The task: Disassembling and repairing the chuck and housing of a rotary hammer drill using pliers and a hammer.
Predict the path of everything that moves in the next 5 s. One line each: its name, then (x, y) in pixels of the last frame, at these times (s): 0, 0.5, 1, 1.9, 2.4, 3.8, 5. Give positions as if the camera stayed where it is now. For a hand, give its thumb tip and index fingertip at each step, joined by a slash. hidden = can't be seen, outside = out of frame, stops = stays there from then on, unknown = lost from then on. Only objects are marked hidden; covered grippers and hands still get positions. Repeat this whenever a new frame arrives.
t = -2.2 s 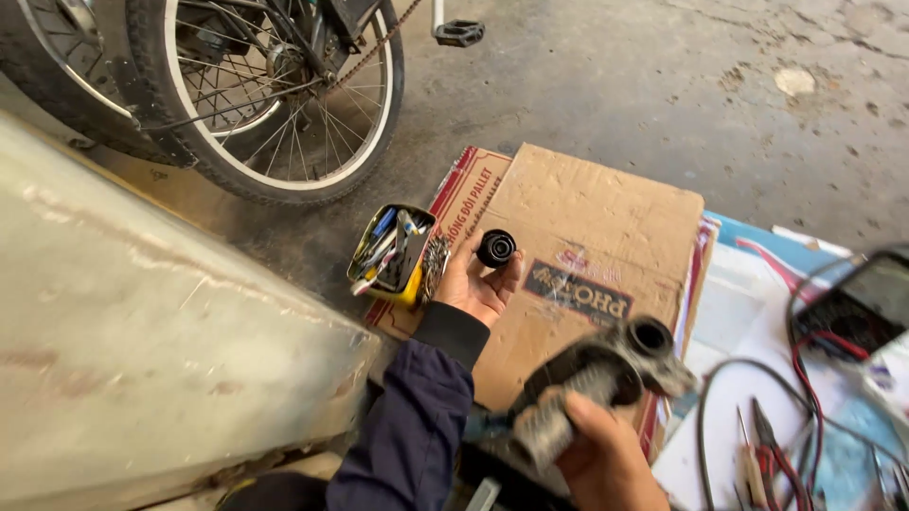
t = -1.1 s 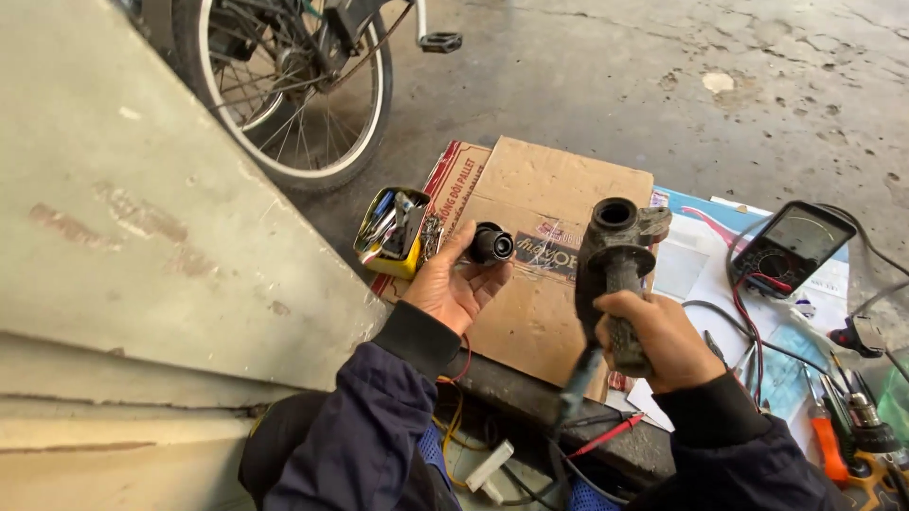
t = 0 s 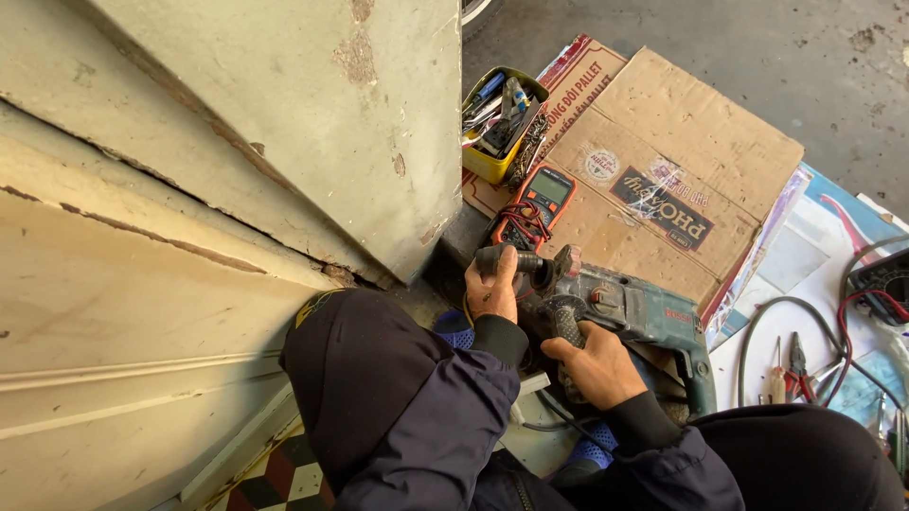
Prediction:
blue-grey rotary hammer drill: (625, 309) (629, 311) (634, 310) (631, 314) (635, 315) (788, 302) (803, 242)
black drill chuck: (500, 261) (508, 271) (512, 266) (511, 268) (515, 273) (821, 180) (819, 167)
left hand: (508, 250)/(479, 260) (522, 254)/(489, 260) (535, 255)/(503, 257) (541, 255)/(508, 261) (534, 266)/(503, 267) (869, 223)/(830, 152) outside/(790, 229)
right hand: (539, 349)/(560, 353) (539, 348)/(559, 352) (540, 348)/(557, 352) (535, 354)/(553, 355) (536, 356)/(553, 360) (810, 330)/(781, 331) (758, 249)/(717, 231)

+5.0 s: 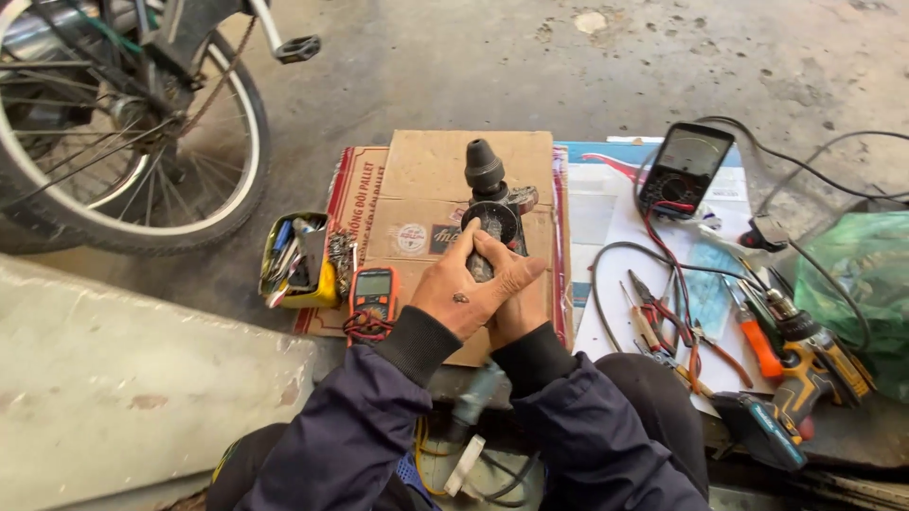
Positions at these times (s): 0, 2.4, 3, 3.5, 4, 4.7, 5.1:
blue-grey rotary hammer drill: (494, 234) (506, 267) (498, 309) (510, 282) (513, 305) (495, 385) (481, 390)
black drill chuck: (483, 166) (571, 190) (576, 262) (568, 250) (563, 272) (546, 326) (526, 320)
wooden-handled hammer: hidden outside (674, 261) (625, 257) (628, 260) (600, 313) (580, 348)
left hand: (562, 269)/(493, 222) (516, 200)/(522, 185) (535, 244)/(537, 227) (533, 273)/(497, 225) (519, 345)/(488, 288) (510, 419)/(470, 364) (500, 417)/(454, 370)
right hand: (483, 250)/(463, 246) outside (666, 283)/(666, 266) (626, 259)/(622, 259) (632, 267)/(622, 264) (606, 315)/(603, 312) (599, 358)/(594, 348)

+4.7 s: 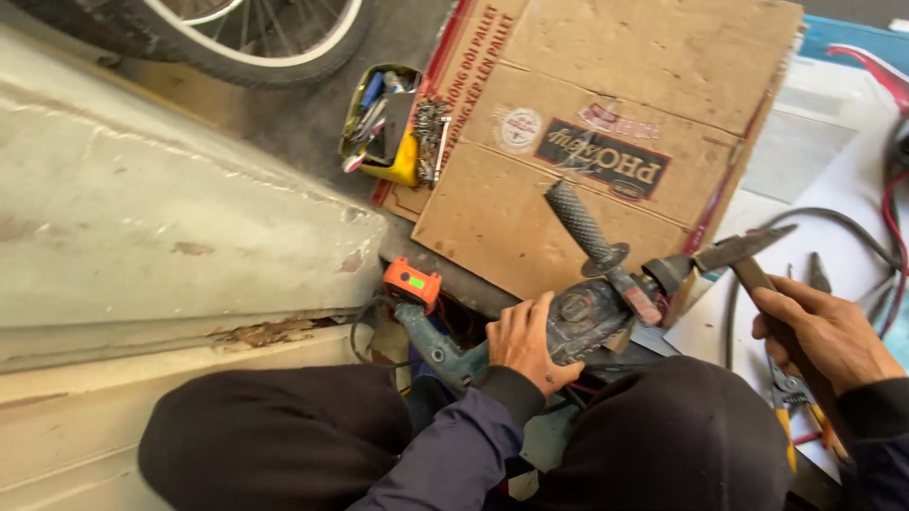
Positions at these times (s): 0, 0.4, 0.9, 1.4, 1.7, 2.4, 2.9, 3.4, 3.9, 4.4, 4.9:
blue-grey rotary hammer drill: (571, 324) (551, 325) (541, 338) (544, 334) (533, 318) (536, 334) (533, 340) (538, 334) stops
black drill chuck: (669, 273) (644, 258) (642, 274) (643, 268) (628, 246) (633, 271) (634, 281) (646, 277) (636, 280) (644, 273) (635, 270)
wooden-handled hammer: (760, 288) (705, 318) (706, 300) outside (684, 263) (672, 253) (672, 253) (672, 253) (672, 253) (739, 269) (677, 283)
left hand: (576, 361)/(551, 290) (564, 357)/(529, 291) (559, 363)/(520, 304) (560, 365)/(521, 305) (553, 359)/(512, 304) (558, 364)/(514, 305) (558, 361)/(517, 307) (562, 365)/(522, 302) (563, 365)/(523, 300) (560, 359)/(520, 299) (558, 360)/(517, 300)
right hand: (770, 293)/(766, 283) (726, 340)/(726, 321) (727, 328)/(724, 285) (846, 267)/(850, 218) (702, 321)/(701, 263) (587, 294)/(617, 250) (596, 285)/(623, 265) (605, 271)/(633, 274) (619, 254)/(628, 268) (726, 285)/(753, 280) (683, 309)/(695, 277)

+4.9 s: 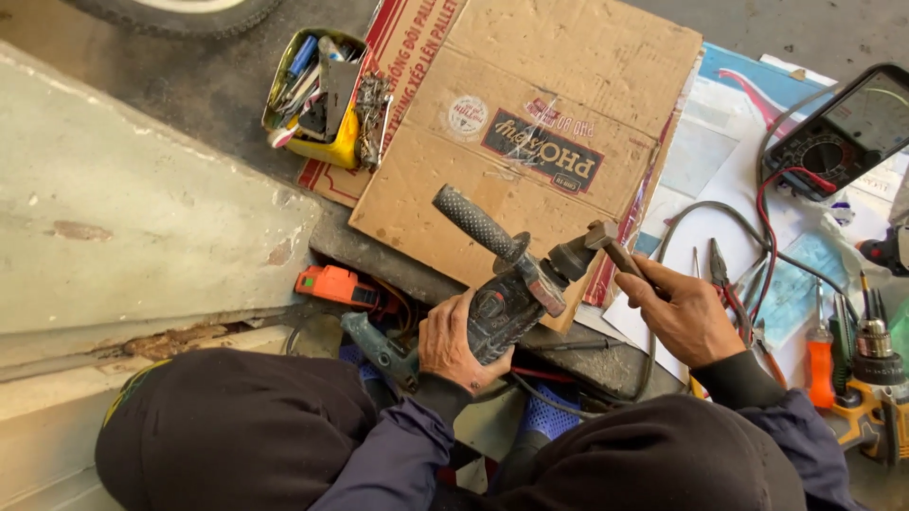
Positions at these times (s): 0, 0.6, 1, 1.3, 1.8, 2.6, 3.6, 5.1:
blue-grey rotary hammer drill: (494, 317) (494, 314) (491, 312) (490, 311) (491, 312) (500, 302) (522, 283) (592, 215)
black drill chuck: (572, 257) (571, 255) (567, 250) (569, 248) (568, 250) (576, 247) (567, 207) (580, 88)
wooden-handled hammer: (625, 263) (624, 256) (640, 243) (628, 237) (784, 344) stops
left hand: (509, 346)/(471, 288) (505, 342)/(466, 286) (504, 340)/(464, 285) (509, 340)/(467, 282) (509, 341)/(468, 282) (513, 343)/(475, 274) (533, 320)/(491, 270) (433, 191)/(433, 149)
right hand: (628, 286)/(631, 258) (626, 275)/(619, 261) (644, 254)/(632, 249) (618, 251)/(632, 235) (555, 252)/(566, 230) (601, 231)/(608, 225) (618, 425)/(622, 390) (538, 317)/(542, 317)

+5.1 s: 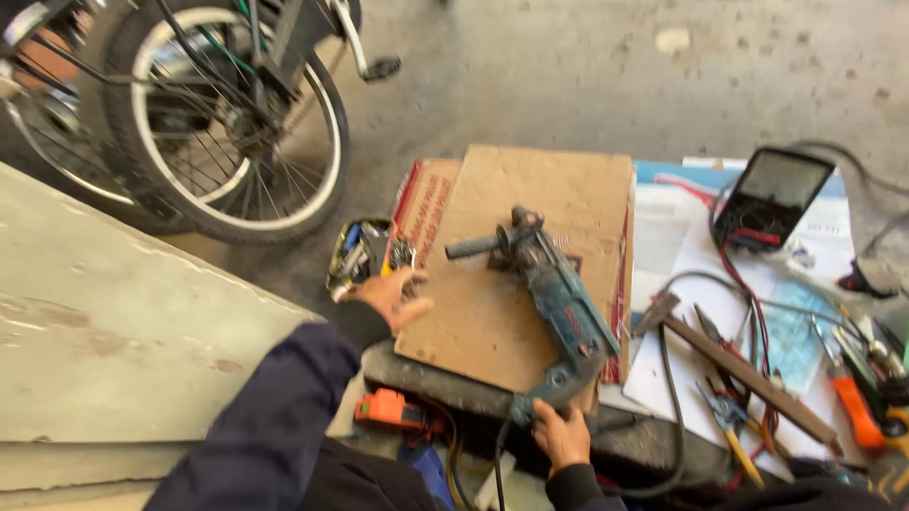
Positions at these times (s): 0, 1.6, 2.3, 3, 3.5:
blue-grey rotary hammer drill: (561, 305) (568, 297) (550, 340) (535, 329) (524, 334)
black drill chuck: (521, 219) (507, 220) (493, 219) (461, 225) (463, 226)
left hand: (425, 307)/(421, 279) (491, 253)/(477, 245) (483, 310)/(456, 291) (464, 306)/(434, 297) (465, 315)/(437, 303)
right hand: (542, 402)/(549, 405) (577, 382)/(575, 383) (542, 419)/(541, 430) (543, 406)/(545, 423) (528, 415)/(530, 424)

